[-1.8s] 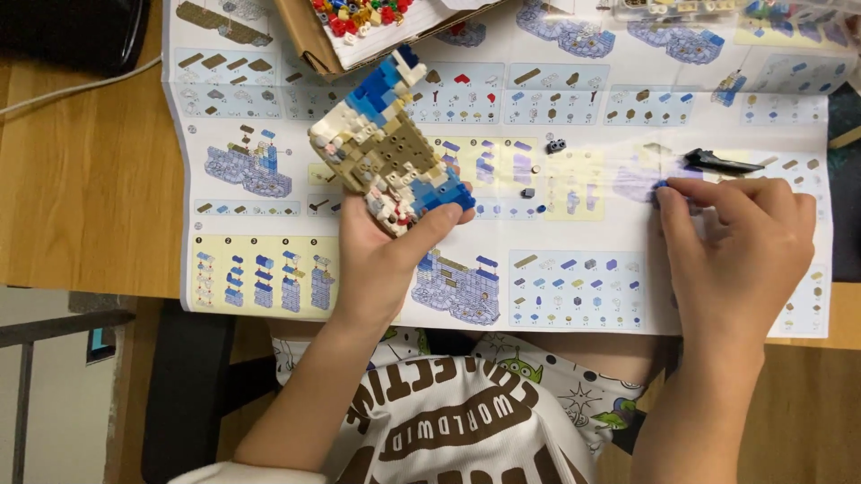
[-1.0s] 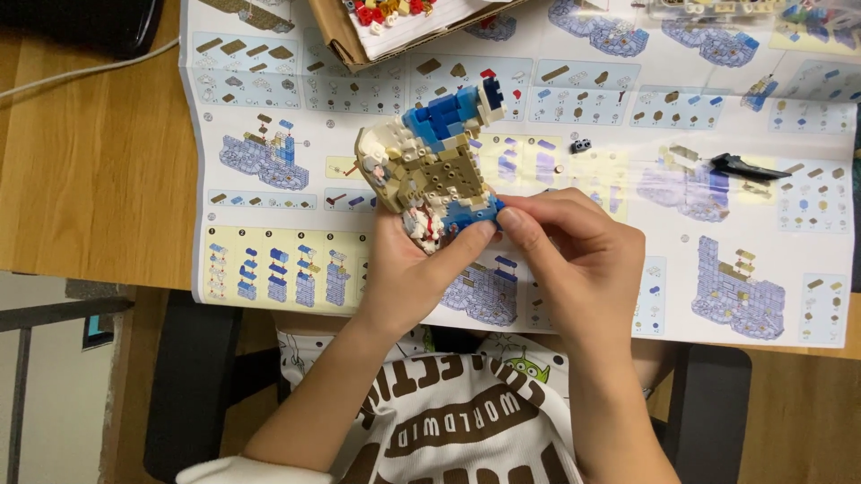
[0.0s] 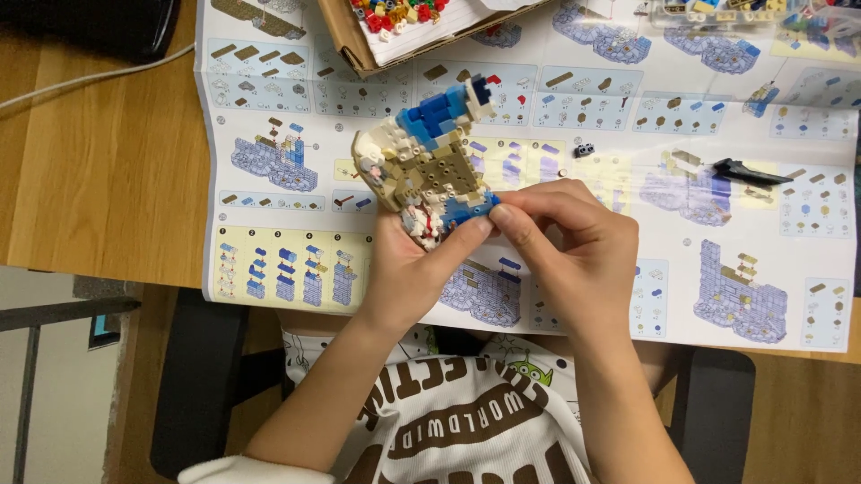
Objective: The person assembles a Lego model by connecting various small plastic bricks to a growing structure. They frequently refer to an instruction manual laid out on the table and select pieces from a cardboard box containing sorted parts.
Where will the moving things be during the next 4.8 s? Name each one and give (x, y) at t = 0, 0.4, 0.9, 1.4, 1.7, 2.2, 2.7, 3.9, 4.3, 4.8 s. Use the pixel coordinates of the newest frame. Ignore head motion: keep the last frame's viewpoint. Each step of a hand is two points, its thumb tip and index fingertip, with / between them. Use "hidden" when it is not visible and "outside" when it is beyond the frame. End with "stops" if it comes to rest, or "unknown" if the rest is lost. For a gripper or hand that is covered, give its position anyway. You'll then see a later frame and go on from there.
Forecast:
partly built blue, tan and white brick model: (428, 168) (415, 156) (411, 153) (396, 153) (381, 147) (447, 137) (446, 151) (498, 199) (500, 204) (504, 222)
tiny blue brick: (568, 214) (568, 214) (568, 211) hidden hidden hidden (517, 200) hidden hidden hidden
left hand: (487, 221)/(465, 171) (474, 204)/(451, 160) (472, 200)/(438, 154) (459, 203)/(422, 158) (437, 194)/(393, 176) (507, 190)/(481, 152) (502, 204)/(462, 148) (470, 221)/(449, 161) (466, 203)/(465, 152) (474, 215)/(446, 158)
right hand: (499, 211)/(501, 202) (586, 231)/(578, 209) (574, 219)/(572, 204) (624, 201)/(620, 212) (571, 214)/(573, 215) (551, 192)/(536, 188) (529, 206)/(524, 198) (584, 194)/(571, 178) (499, 295)/(580, 165) (503, 277)/(536, 198)

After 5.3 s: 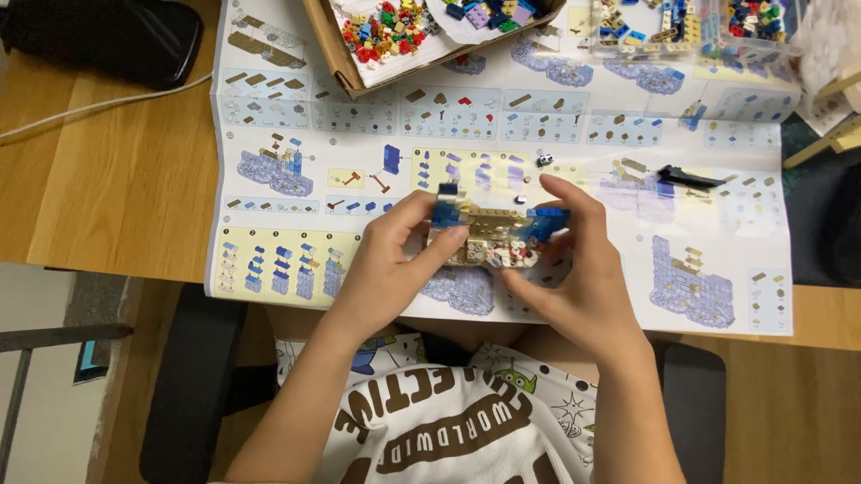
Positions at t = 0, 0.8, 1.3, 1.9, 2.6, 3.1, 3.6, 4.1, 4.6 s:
partly built blue, tan and white brick model: (495, 231) (558, 264) (616, 239) (615, 241) (619, 244) (630, 228) (625, 227) (643, 206) (636, 201)
left hand: (461, 229)/(457, 233) (461, 287)/(461, 265) (459, 299)/(488, 272) (496, 337)/(495, 278) (447, 307)/(477, 269) (454, 314)/(473, 273) (451, 313)/(469, 270) (460, 320)/(477, 270) (461, 319)/(479, 271)
right hand: (507, 270)/(543, 185) (597, 271)/(598, 266) (649, 250)/(659, 248) (648, 251)/(660, 241) (649, 254)/(658, 243) (664, 249)/(681, 240) (659, 242)/(675, 233) (687, 226)/(691, 211) (675, 217)/(681, 210)

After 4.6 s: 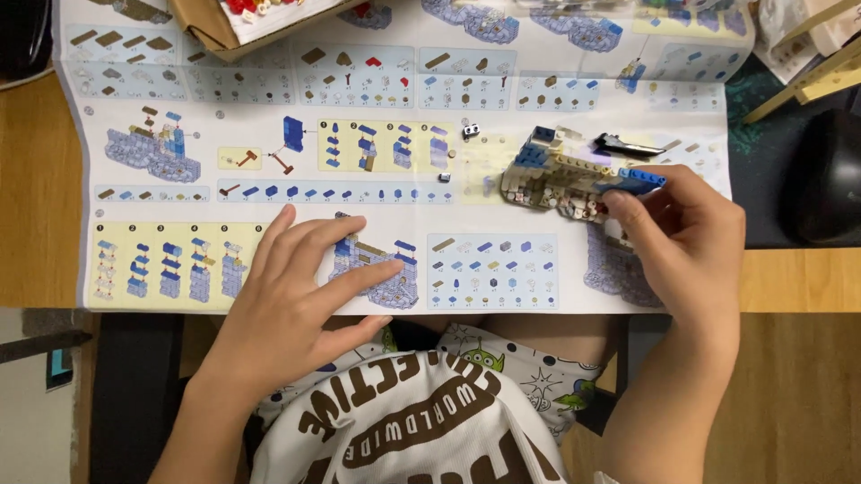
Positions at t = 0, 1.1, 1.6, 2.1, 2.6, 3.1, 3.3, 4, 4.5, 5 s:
partly built blue, tan and white brick model: (576, 177) (583, 177) (591, 174) (608, 170) (536, 231) (291, 247) (258, 216) (247, 201) (272, 209) (279, 219)
left hand: (383, 318)/(398, 265) (379, 305)/(388, 287) (367, 321)/(355, 266) (379, 314)/(363, 268) (354, 324)/(339, 267) (282, 259)/(293, 240) (240, 232)/(242, 185) (225, 223)/(225, 172) (252, 226)/(253, 180) (264, 233)/(268, 191)
right hand: (615, 195)/(622, 187) (623, 194)/(629, 181) (626, 196)/(640, 178) (642, 197)/(662, 175) (578, 233)/(585, 214) (464, 190)/(458, 169) (461, 159)/(460, 153) (504, 157)/(499, 150) (452, 212)/(457, 219) (432, 221)/(441, 223)

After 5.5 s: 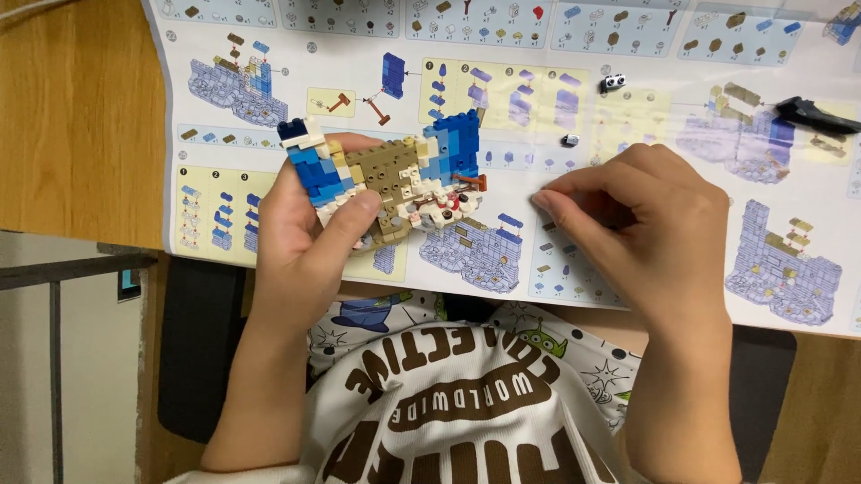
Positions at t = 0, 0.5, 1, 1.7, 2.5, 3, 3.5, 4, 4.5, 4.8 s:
partly built blue, tan and white brick model: (387, 175) (404, 176) (470, 182) (470, 168) (465, 175) (466, 174) (462, 174) (401, 132) (403, 139) (389, 132)
dark navy one-stud brick: (569, 141) (569, 141) (569, 141) (569, 141) (569, 141) (569, 141) (569, 141) (569, 141) (562, 148) (606, 149)
tiny round brown tile: hidden hidden hidden hidden hidden hidden (539, 178) (482, 122) (485, 127) (471, 115)
left hand: (372, 194)/(371, 153) (387, 190)/(388, 148) (447, 188)/(458, 145) (446, 173)/(450, 128) (436, 177)/(443, 132) (439, 179)/(443, 133) (434, 179)/(442, 136) (378, 143)/(376, 98) (382, 148)/(379, 103) (366, 143)/(362, 99)
right hand: (541, 195)/(553, 191) (550, 203)/(554, 191) (560, 183)/(568, 189) (543, 159)/(558, 158) (539, 181)/(553, 117) (540, 176)/(554, 120) (590, 146)/(561, 112) (643, 147)/(619, 123) (569, 153)/(569, 141) (594, 142)/(617, 153)

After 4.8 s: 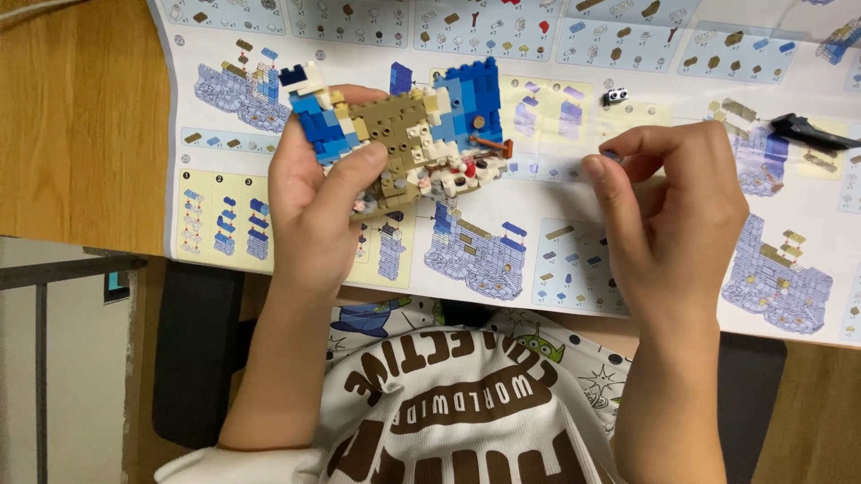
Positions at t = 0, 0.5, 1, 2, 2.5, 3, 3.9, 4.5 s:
partly built blue, tan and white brick model: (398, 137) (307, 95) (457, 212) (266, 82) (370, 145) (463, 226) (486, 238) (291, 262)
dark navy two-stud brick: (615, 97) (615, 97) (615, 97) (615, 97) (615, 97) (615, 97) (550, 147) (563, 153)
dark navy one-stud brick: (609, 157) (586, 165) (590, 156) (599, 154) (586, 165) (576, 158) stops
tiny round brown tile: (479, 122) (365, 45) (512, 232) (282, 13) (447, 134) hidden hidden hidden
left hand: (376, 148)/(372, 105) (292, 129)/(273, 88) (439, 198)/(435, 129) (240, 113)/(199, 52) (332, 146)/(304, 66) (435, 194)/(430, 150) (480, 204)/(490, 184) (244, 223)/(268, 179)
right hand: (597, 151)/(619, 162) (571, 169)/(596, 162) (598, 164)/(583, 139) (608, 159)/(595, 138) (592, 176)/(590, 166) (619, 155)/(616, 118) (542, 164)/(564, 140) (544, 171)/(558, 130)

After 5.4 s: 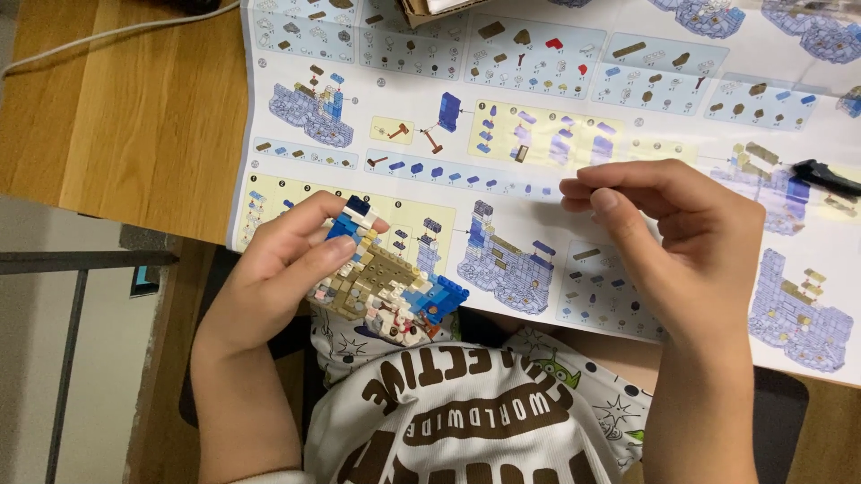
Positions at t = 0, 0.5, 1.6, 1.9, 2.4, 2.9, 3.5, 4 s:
partly built blue, tan and white brick model: (383, 280) (500, 275) (594, 316) (595, 323) (596, 331) (600, 324) (581, 299) (520, 262)
dark navy two-stud brick: (589, 186) (586, 186) (630, 248) (640, 261) (637, 262) (623, 255) (573, 206) (508, 171)
left hand: (347, 243)/(365, 230) (505, 229)/(507, 236) (586, 275)/(590, 274) (587, 290)/(593, 276) (584, 294)/(593, 274) (587, 292)/(586, 276) (546, 250)/(560, 261) (490, 208)/(508, 206)
right hand: (595, 194)/(585, 176) (592, 199)/(583, 174) (639, 255)/(638, 238) (641, 265)/(643, 238) (647, 265)/(643, 252) (640, 259)/(629, 250) (673, 176)/(647, 158) (588, 198)/(594, 187)

